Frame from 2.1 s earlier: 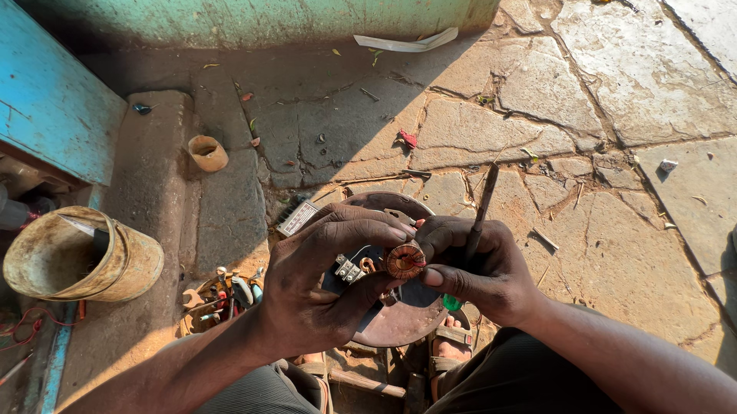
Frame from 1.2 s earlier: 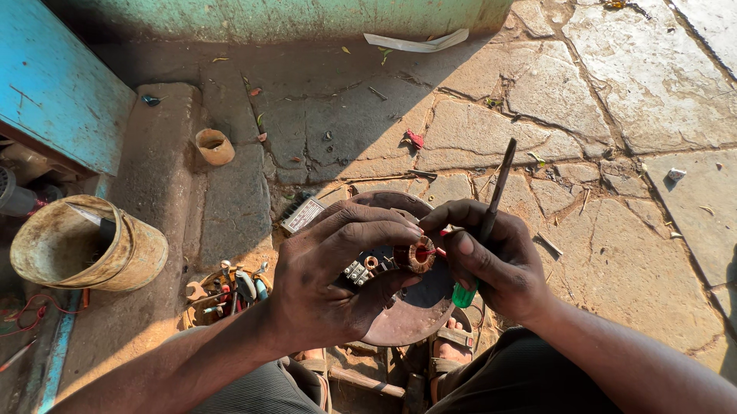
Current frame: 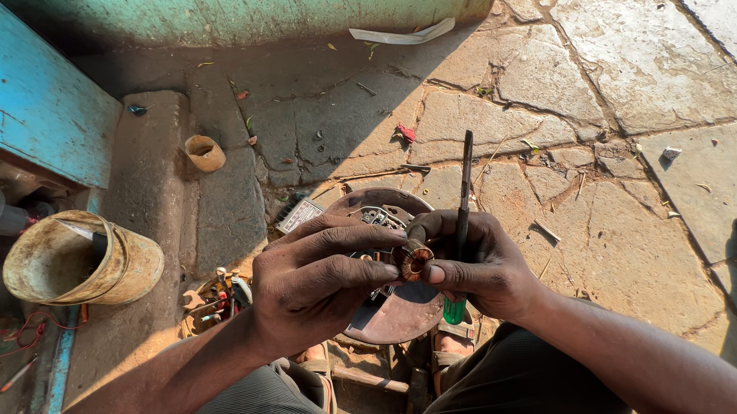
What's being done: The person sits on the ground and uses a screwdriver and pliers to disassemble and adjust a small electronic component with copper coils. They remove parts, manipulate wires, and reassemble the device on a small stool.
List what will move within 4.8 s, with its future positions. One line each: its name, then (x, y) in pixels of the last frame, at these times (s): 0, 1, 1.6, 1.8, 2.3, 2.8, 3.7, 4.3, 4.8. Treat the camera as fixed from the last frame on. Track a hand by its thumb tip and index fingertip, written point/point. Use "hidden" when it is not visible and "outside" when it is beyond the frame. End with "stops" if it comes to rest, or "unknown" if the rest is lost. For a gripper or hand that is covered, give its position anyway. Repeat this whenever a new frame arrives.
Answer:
copper wire coil: (416, 262) (414, 269) (413, 253) (412, 243) (411, 235) (400, 222) (398, 220) (398, 217) (387, 207)
green-handled screwdriver: (462, 230) (466, 231) (468, 227) (465, 224) (466, 222) (454, 218) (447, 217) (449, 212) (442, 200)
left hand: (384, 281)/(393, 270) (400, 279)/(407, 249) (397, 274)/(394, 243) (394, 276)/(389, 248) (402, 261)/(402, 212) (389, 235)/(394, 216) (375, 226)/(377, 214) (352, 187)/(343, 167) (381, 219)/(383, 205)
right hand: (430, 275)/(415, 251) (433, 283)/(417, 255) (429, 269)/(415, 243) (427, 255)/(414, 240) (422, 242)/(414, 226) (405, 239)/(404, 226) (409, 225)/(405, 224) (408, 224)/(407, 223) (404, 209)/(399, 211)

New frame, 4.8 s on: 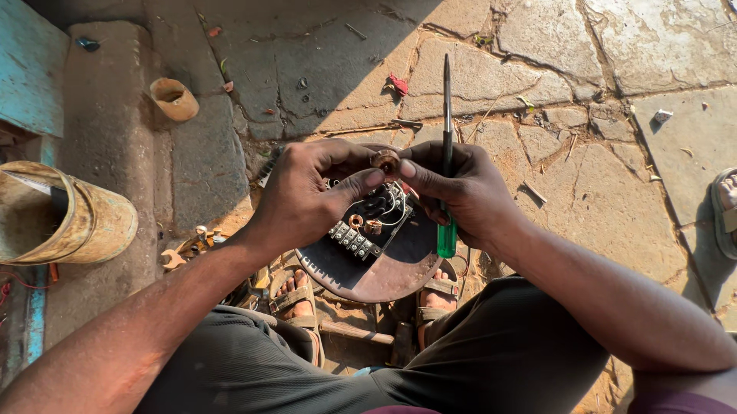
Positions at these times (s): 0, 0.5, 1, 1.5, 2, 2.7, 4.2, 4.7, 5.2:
copper wire coil: (386, 164) (359, 131) (291, 86) (315, 106) (352, 157) (353, 190) (382, 195) (384, 194) (389, 178)
green-handled screwdriver: (447, 159) (441, 145) (414, 180) (453, 154) (428, 182) (401, 186) (421, 238) stops
black plastic three-ring piece: (374, 202) (363, 168) (365, 146) (338, 175) (350, 192) hidden hidden hidden (349, 197)
left hand: (381, 179)/(382, 163) (346, 142)/(363, 127) (273, 109)/(298, 94) (306, 109)/(314, 107) (364, 155)/(361, 157) (356, 193)/(364, 173) (363, 216)/(359, 218) (383, 198)/(376, 197) (364, 156)/(368, 157)
right hand: (405, 168)/(398, 170) (398, 128)/(388, 141) (372, 173)/(375, 176) (395, 155)/(397, 145) (371, 184)/(381, 174) (379, 179)/(390, 175) (392, 200)/(422, 188) (393, 198)/(380, 174) (398, 199)/(388, 167)

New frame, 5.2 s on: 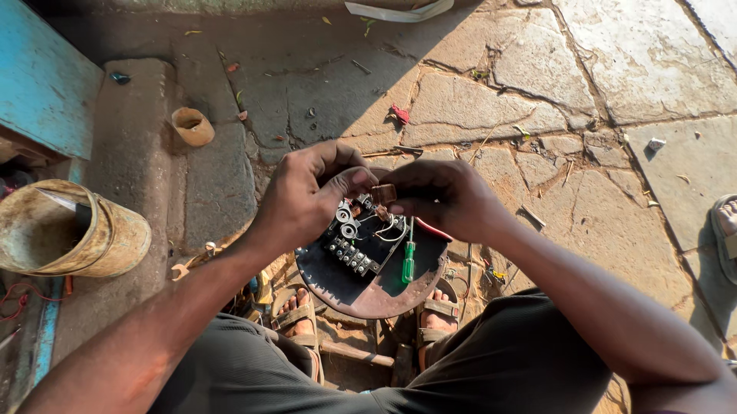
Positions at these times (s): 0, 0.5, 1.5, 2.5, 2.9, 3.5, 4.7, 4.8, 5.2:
copper wire coil: (383, 194) (400, 201) (405, 205) (395, 248) (376, 242) hidden hidden hidden hidden
left hand: (360, 174)/(364, 175) (378, 213)/(380, 201) (394, 239)/(390, 219) (387, 235)/(396, 228) (369, 230)/(375, 220) (359, 241)/(360, 230) (365, 250)/(367, 241) (364, 248)/(365, 237) (362, 241)/(363, 234)
right hand: (392, 213)/(384, 185) (410, 220)/(396, 199) (408, 227)/(394, 206) (416, 231)/(411, 219) (402, 217)/(401, 206) (401, 253)/(398, 222) (390, 253)/(401, 231) (388, 250)/(400, 221) (394, 243)/(400, 218)

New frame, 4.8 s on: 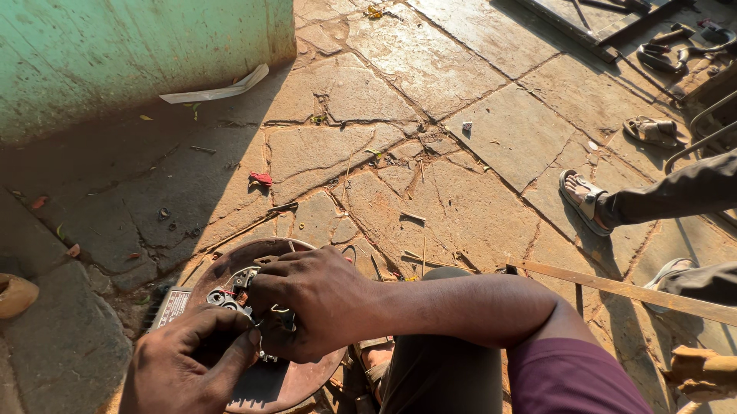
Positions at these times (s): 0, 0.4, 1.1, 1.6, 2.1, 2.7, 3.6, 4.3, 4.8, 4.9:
copper wire coil: hidden hidden (225, 331) (249, 339) (252, 335) hidden hidden hidden hidden hidden
left hand: (249, 345)/(247, 332) (245, 338)/(245, 330) (224, 313)/(229, 310) (255, 326)/(253, 320) (258, 322)/(266, 308) (207, 274)/(209, 273) outside outside outside outside
right hand: (262, 343)/(263, 307) (265, 331)/(261, 304) (269, 274)/(270, 257) (263, 309)/(248, 299) (272, 298)/(261, 297) (281, 244)/(282, 240) (315, 250)/(306, 226) (324, 230)/(315, 205) (315, 230)/(307, 201) (310, 233)/(298, 204)

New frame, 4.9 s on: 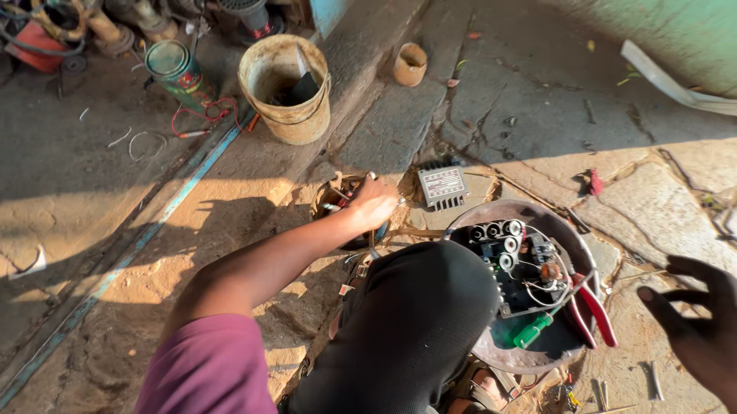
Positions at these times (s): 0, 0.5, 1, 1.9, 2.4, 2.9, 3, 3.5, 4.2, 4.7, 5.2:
copper wire coil: hidden hidden hidden (657, 270) (647, 286) (609, 289) (609, 289) (609, 266) (632, 266) (634, 265) (606, 307)
flat yellowish scraper blade: (417, 231) (457, 182) (706, 238) (701, 264) (688, 269) (658, 265) (667, 262) (685, 300) (641, 278) (703, 334) (644, 326)
left hand: (390, 201)/(386, 200) (466, 164)/(461, 160) (582, 249)/(609, 203) (658, 245)/(678, 251) (668, 265)/(684, 265) (666, 281)/(671, 289) (665, 282)/(670, 289) (667, 258)/(662, 265) (682, 285)/(688, 276) (687, 283)/(686, 281) (670, 302)/(679, 301)
right hand: (642, 291)/(673, 263) (607, 277)/(637, 250) (725, 259)/(726, 246) (701, 286)/outside (700, 293)/(720, 258) (680, 296)/(689, 257) (697, 292)/(703, 255) (717, 324)/(707, 275) (675, 313)/(654, 261) outside (683, 376)/(660, 288)

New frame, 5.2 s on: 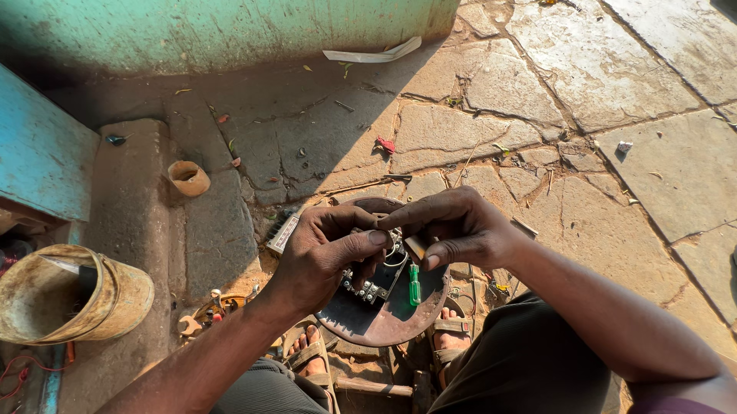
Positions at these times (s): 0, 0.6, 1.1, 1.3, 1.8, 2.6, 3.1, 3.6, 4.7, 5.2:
copper wire coil: (362, 270) (364, 274) (371, 282) (375, 286) (356, 274) hidden hidden hidden hidden hidden
flat yellowish scraper blade: (416, 245) (450, 215) (402, 239) (403, 243) (448, 194) (425, 234) (410, 260) (429, 280) (434, 190) (399, 257)
left hand: (378, 239)/(394, 226) (381, 243)/(388, 246) (386, 254)/(397, 261) (391, 262)/(400, 267) (374, 244)/(382, 249) (383, 250)/(385, 242) (388, 287)/(399, 290) (396, 296)/(406, 302) (387, 255)/(387, 253) (390, 274)/(404, 269)
right hand: (427, 269)/(387, 225) (457, 201)/(431, 180) (409, 264)/(385, 215) (408, 265)/(388, 227) (454, 211)/(436, 170) (445, 220)/(424, 193) (421, 293)/(392, 236) (449, 285)/(424, 256) (441, 207)/(419, 163) (418, 276)/(387, 242)

